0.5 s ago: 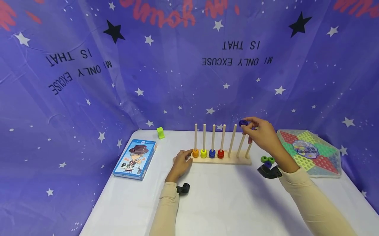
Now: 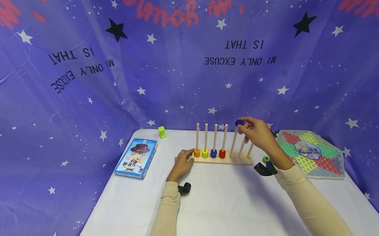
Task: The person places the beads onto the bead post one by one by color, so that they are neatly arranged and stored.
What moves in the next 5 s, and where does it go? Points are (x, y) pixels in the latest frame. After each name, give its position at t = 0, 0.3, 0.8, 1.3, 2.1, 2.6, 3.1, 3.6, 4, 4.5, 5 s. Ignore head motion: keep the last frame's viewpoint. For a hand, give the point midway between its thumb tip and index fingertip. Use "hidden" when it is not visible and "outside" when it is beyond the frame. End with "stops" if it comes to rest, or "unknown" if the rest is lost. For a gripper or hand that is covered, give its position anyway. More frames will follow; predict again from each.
purple wooden bead: (239, 123) (230, 156) stops
purple wooden bead: (269, 165) (269, 165) (269, 165) (269, 165) (270, 165) (273, 144) (241, 123) (237, 127) (231, 153) stops
right hand: (237, 123) (237, 122) (264, 125) (270, 162) (268, 165) (271, 144) (239, 123) (236, 124) (246, 122) (276, 150) (271, 161)

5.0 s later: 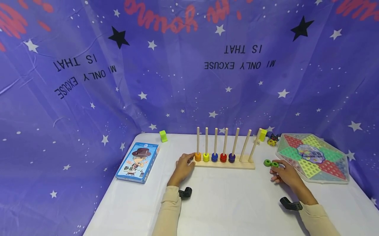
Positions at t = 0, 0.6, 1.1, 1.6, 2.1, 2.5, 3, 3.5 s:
green wooden bead: (275, 165) (279, 143) (256, 125) (251, 130) (240, 159) stops
green wooden bead: (268, 163) (268, 163) (268, 163) (268, 163) (268, 163) (268, 163) (267, 163) (270, 151)
right hand: (273, 164) (277, 141) (253, 125) (247, 130) (250, 129) (272, 139) (266, 163) (270, 150)

